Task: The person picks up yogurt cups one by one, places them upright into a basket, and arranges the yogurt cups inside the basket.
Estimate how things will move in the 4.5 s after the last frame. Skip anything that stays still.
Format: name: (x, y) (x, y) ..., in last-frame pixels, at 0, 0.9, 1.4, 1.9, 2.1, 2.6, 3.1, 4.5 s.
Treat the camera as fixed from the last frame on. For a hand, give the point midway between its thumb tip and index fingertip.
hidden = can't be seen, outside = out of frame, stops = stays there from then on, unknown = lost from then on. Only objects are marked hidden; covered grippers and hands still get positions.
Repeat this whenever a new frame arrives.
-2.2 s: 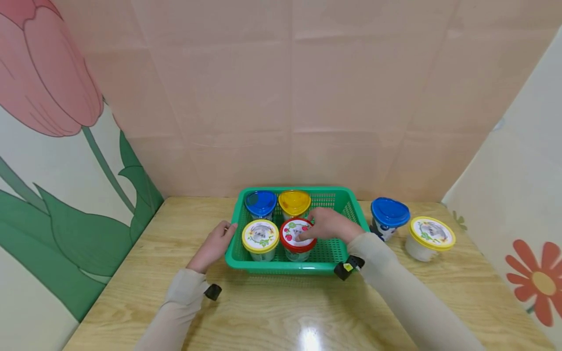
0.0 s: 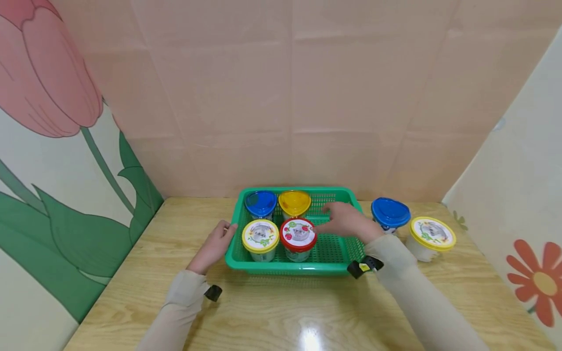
yogurt cup with blue lid: (388, 216) (388, 216) (384, 217) (385, 217) (385, 217) (384, 217) (384, 217) (383, 207)
right hand: (329, 221) (379, 207) (398, 208) (403, 211) (404, 213) (403, 214) (403, 212) (402, 203)

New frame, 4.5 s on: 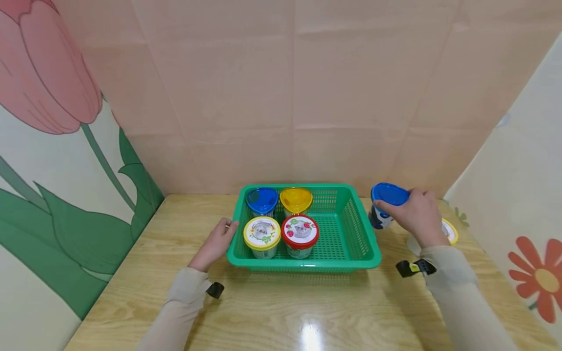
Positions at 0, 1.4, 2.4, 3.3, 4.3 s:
yogurt cup with blue lid: (385, 204) (383, 194) (364, 186) (344, 191) (333, 201)
right hand: (405, 200) (401, 187) (383, 180) (361, 184) (348, 193)

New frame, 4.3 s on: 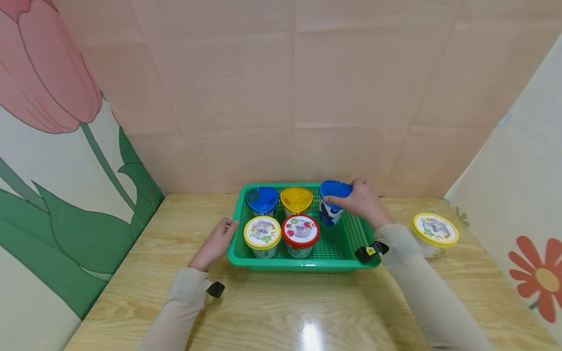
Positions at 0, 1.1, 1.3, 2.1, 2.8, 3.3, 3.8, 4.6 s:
right hand: (349, 193) (347, 199) (346, 199) (345, 200) (346, 199) (346, 198) (349, 196) (371, 200)

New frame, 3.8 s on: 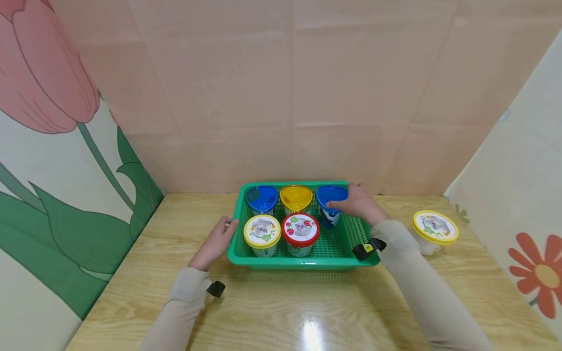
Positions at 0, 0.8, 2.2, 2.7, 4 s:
right hand: (349, 194) (371, 198) (439, 222) (445, 231) (445, 233)

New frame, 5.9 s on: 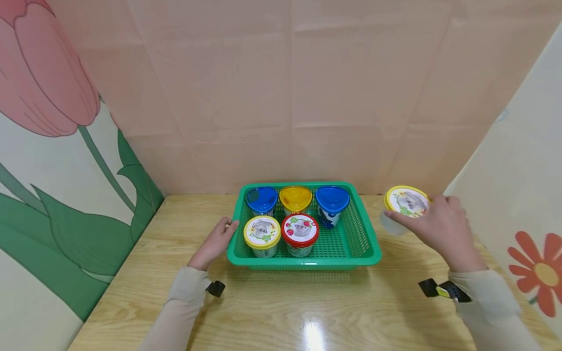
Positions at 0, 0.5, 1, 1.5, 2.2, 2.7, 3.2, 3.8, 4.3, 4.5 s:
yogurt cup with yellow-rimmed lid: (404, 209) (392, 203) (375, 203) (359, 209) (349, 221) (344, 228) (341, 233) stops
right hand: (420, 212) (407, 204) (391, 201) (375, 207) (360, 218) (356, 225) (353, 232) (350, 230) (349, 234) (348, 234)

